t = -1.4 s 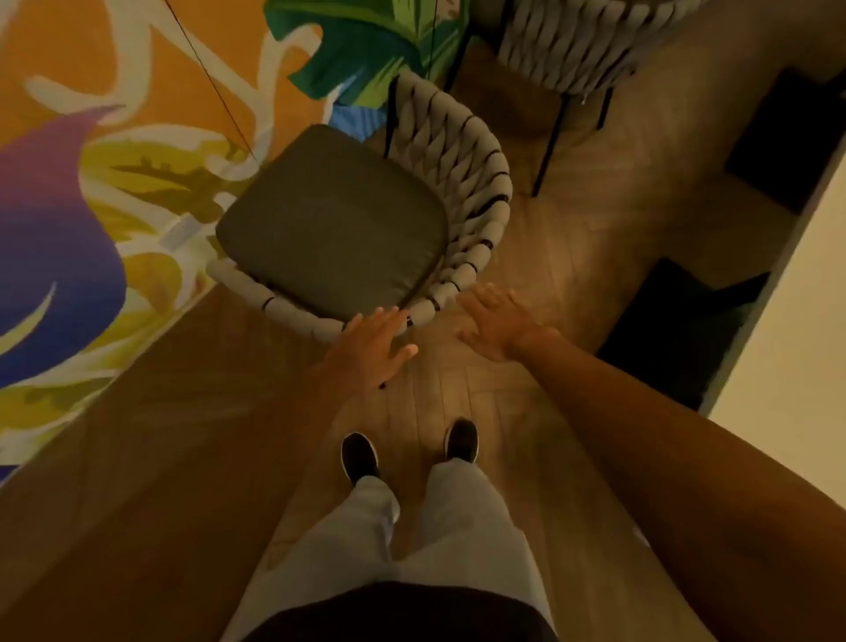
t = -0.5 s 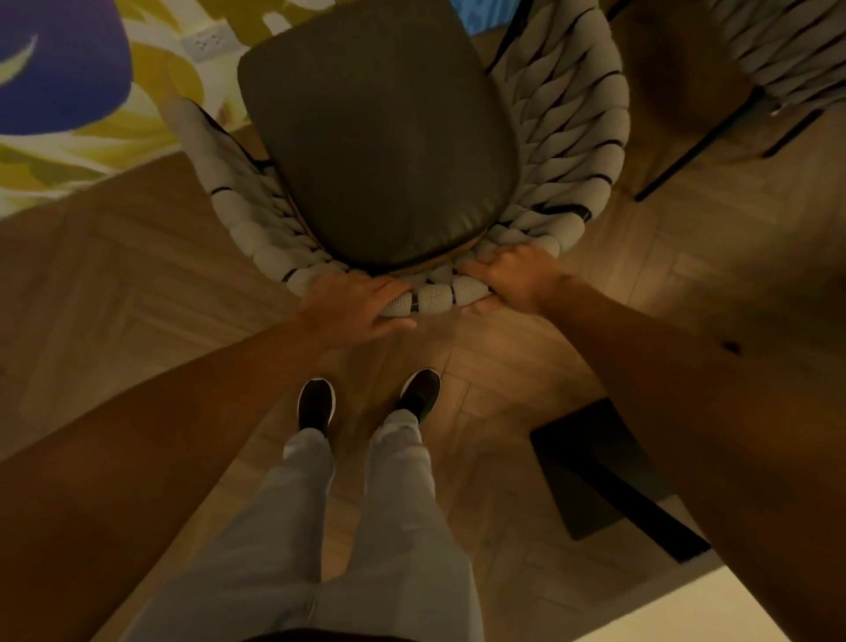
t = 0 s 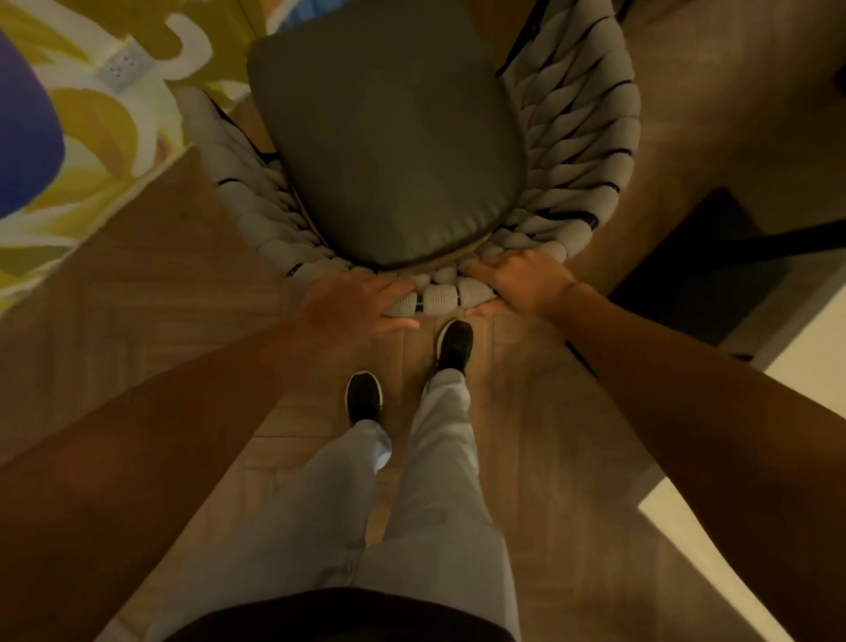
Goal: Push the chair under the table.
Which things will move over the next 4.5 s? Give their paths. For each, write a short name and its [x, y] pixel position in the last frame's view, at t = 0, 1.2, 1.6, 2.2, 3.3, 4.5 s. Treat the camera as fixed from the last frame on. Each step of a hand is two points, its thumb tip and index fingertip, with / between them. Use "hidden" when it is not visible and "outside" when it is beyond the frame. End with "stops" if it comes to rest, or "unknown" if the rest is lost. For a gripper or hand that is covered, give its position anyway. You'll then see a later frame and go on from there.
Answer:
gray woven chair with dark cushion: [407, 156] [434, 317] [394, 304] [379, 220] [410, 140] [505, 199]
left hand: [413, 315]/[405, 275] [302, 431]/[308, 385] [229, 391]/[242, 346] [205, 247]/[234, 217] [245, 91]/[289, 92] [403, 87]/[431, 109]
right hand: [468, 310]/[471, 270] [319, 454]/[361, 431] [249, 418]/[298, 406] [218, 300]/[277, 284] [229, 125]/[282, 171] [379, 103]/[394, 156]

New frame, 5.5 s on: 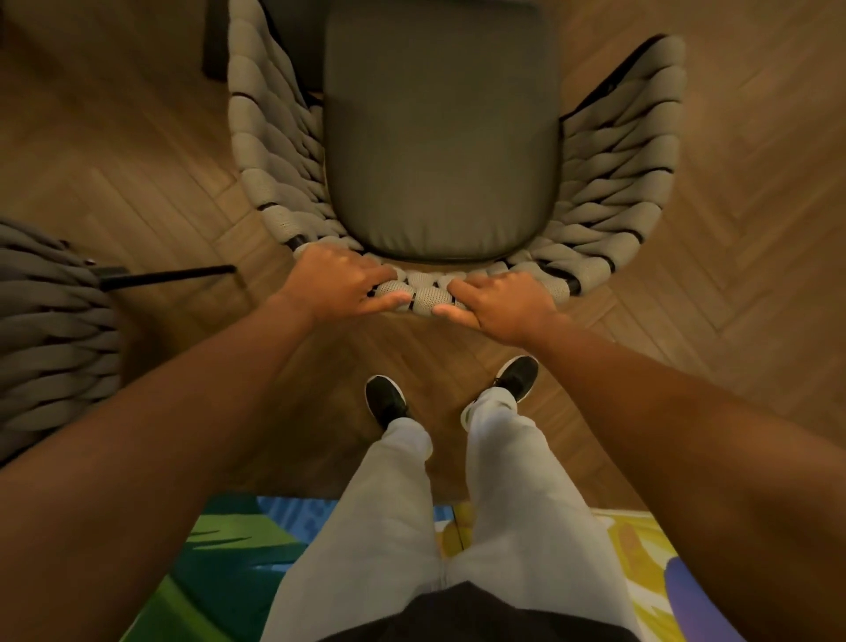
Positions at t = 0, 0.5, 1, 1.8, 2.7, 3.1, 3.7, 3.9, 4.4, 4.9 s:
gray woven chair with dark cushion: [446, 156] [438, 138] [445, 126] [434, 126] [418, 91] [410, 97] [399, 95] [399, 95] [416, 94] [423, 48]
left hand: [407, 294]/[391, 270] [393, 261]/[383, 236] [285, 145]/[264, 124] [252, 85]/[213, 50] outside [194, 2]/outside [446, 154]/[453, 121] [538, 182]/[528, 151] [572, 212]/[558, 165] [596, 141]/[584, 88]
right hand: [440, 306]/[454, 284] [429, 272]/[449, 256] [355, 249]/[351, 211] [262, 208]/[290, 178] [195, 113]/[231, 94] [201, 128]/[230, 103] [509, 142]/[531, 119] [592, 125]/[623, 98] [595, 98]/[646, 66] [608, 23]/outside

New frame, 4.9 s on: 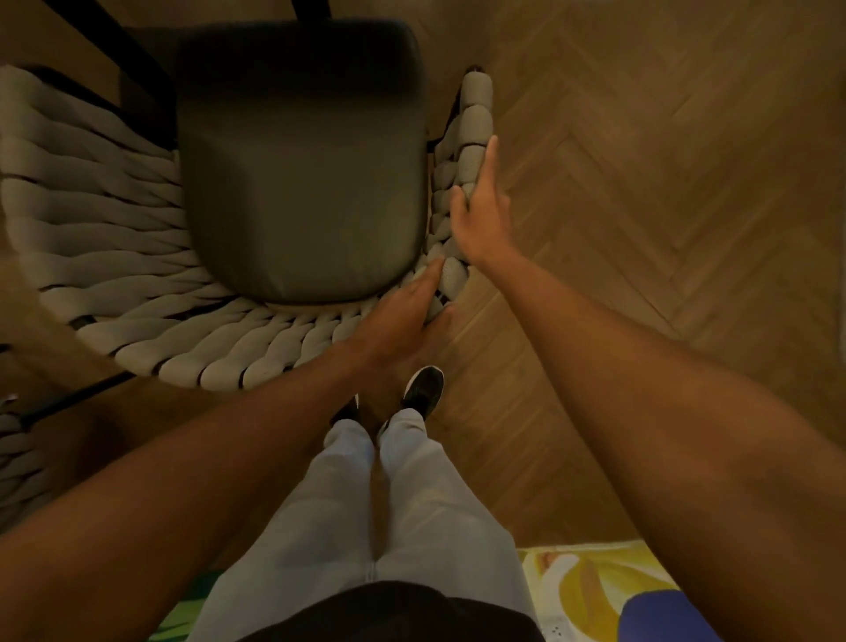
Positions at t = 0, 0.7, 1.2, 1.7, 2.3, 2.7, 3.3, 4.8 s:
gray woven chair with dark cushion: [293, 196] [310, 178] [292, 188] [288, 192] [310, 146] [324, 141] [355, 108] [355, 108]
left hand: [454, 304]/[440, 248] [482, 273]/[465, 221] [294, 360]/[302, 318] [255, 360]/[267, 314] [239, 301]/[249, 258] [237, 307]/[237, 263] [87, 404]/[63, 361] outside
right hand: [455, 185]/[500, 138] [476, 163]/[512, 117] [346, 326]/[342, 297] [307, 352]/[318, 308] [287, 298]/[304, 262] [290, 307]/[307, 264] [112, 376]/[91, 316] outside

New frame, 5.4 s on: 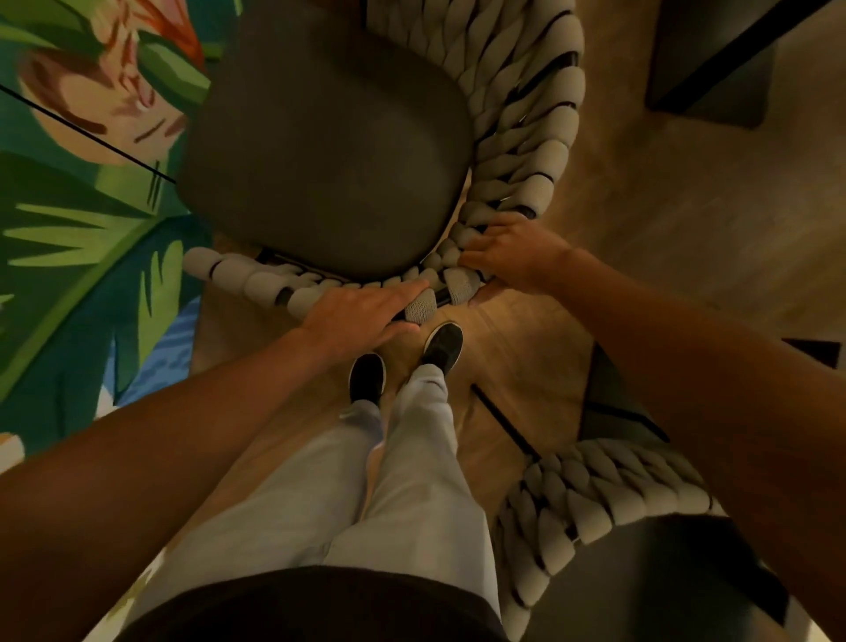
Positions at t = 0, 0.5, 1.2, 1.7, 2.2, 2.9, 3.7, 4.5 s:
gray woven chair with dark cushion: [364, 152] [377, 181] [344, 232] [325, 248] [325, 248] [365, 282] [442, 154] [459, 203]
left hand: [415, 326]/[421, 273] [409, 364]/[422, 315] [277, 447]/[308, 391] [324, 470]/[326, 413] [345, 462]/[338, 407] [292, 519]/[317, 457] [323, 285]/[363, 248] [286, 315]/[325, 269]
right hand: [471, 302]/[462, 262] [467, 355]/[467, 307] [345, 444]/[365, 394] [370, 449]/[365, 392] [392, 442]/[387, 380] [347, 529]/[369, 448] [379, 307]/[407, 275] [319, 329]/[363, 307]

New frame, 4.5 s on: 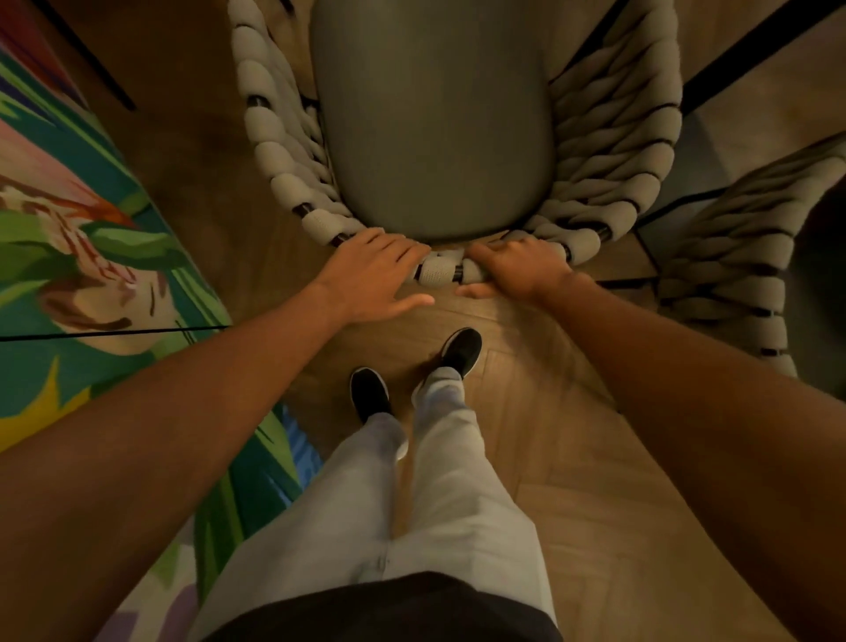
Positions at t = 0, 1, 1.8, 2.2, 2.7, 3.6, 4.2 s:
gray woven chair with dark cushion: [439, 135] [503, 60] [491, 5] [507, 66] [502, 83] outside outside
left hand: [431, 295]/[422, 242] [457, 199]/[453, 159] [430, 139]/[444, 106] [393, 175]/[421, 142] [384, 193]/[410, 162] [382, 33]/[411, 22] [363, 35]/[401, 28]
right hand: [459, 288]/[466, 251] [486, 207]/[490, 175] [454, 154]/[484, 148] [417, 194]/[452, 185] [420, 216]/[442, 188] [407, 71]/[444, 73] [390, 70]/[429, 86]

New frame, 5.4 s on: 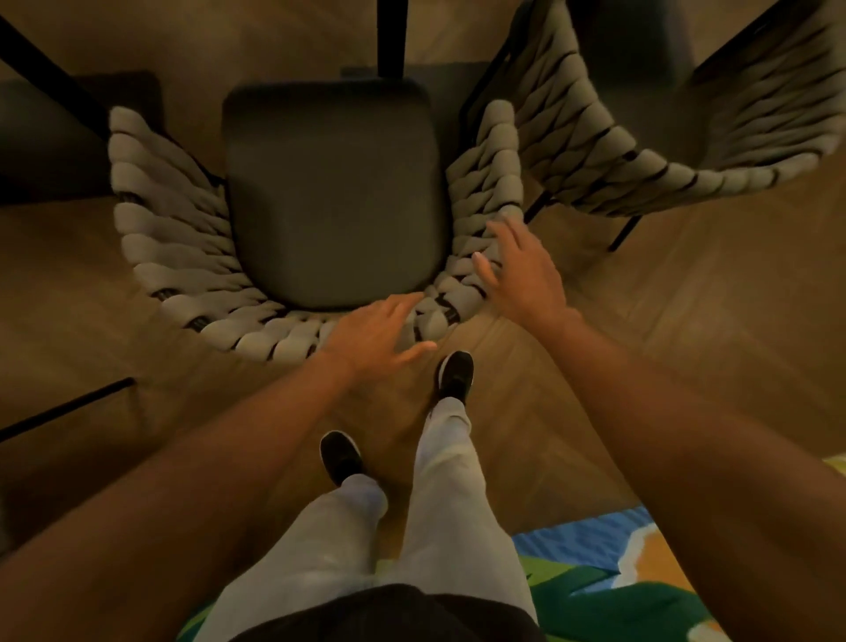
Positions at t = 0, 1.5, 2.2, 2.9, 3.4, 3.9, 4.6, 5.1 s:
gray woven chair with dark cushion: [330, 218] [354, 167] [340, 167] [340, 167] [315, 162] [317, 124] [305, 112] [333, 131]
left hand: [435, 342]/[419, 289] [521, 207]/[500, 164] [474, 189]/[447, 166] [166, 199]/[114, 186] [172, 200]/[121, 177] [166, 127]/[118, 93] [286, 229]/[283, 199] [340, 260]/[340, 231]
right hand: [478, 252]/[492, 218] [492, 104]/[512, 67] [485, 112]/[487, 72] [220, 281]/[220, 241] [222, 302]/[218, 250] [195, 234]/[199, 183] [332, 262]/[313, 225] [387, 251]/[389, 227]

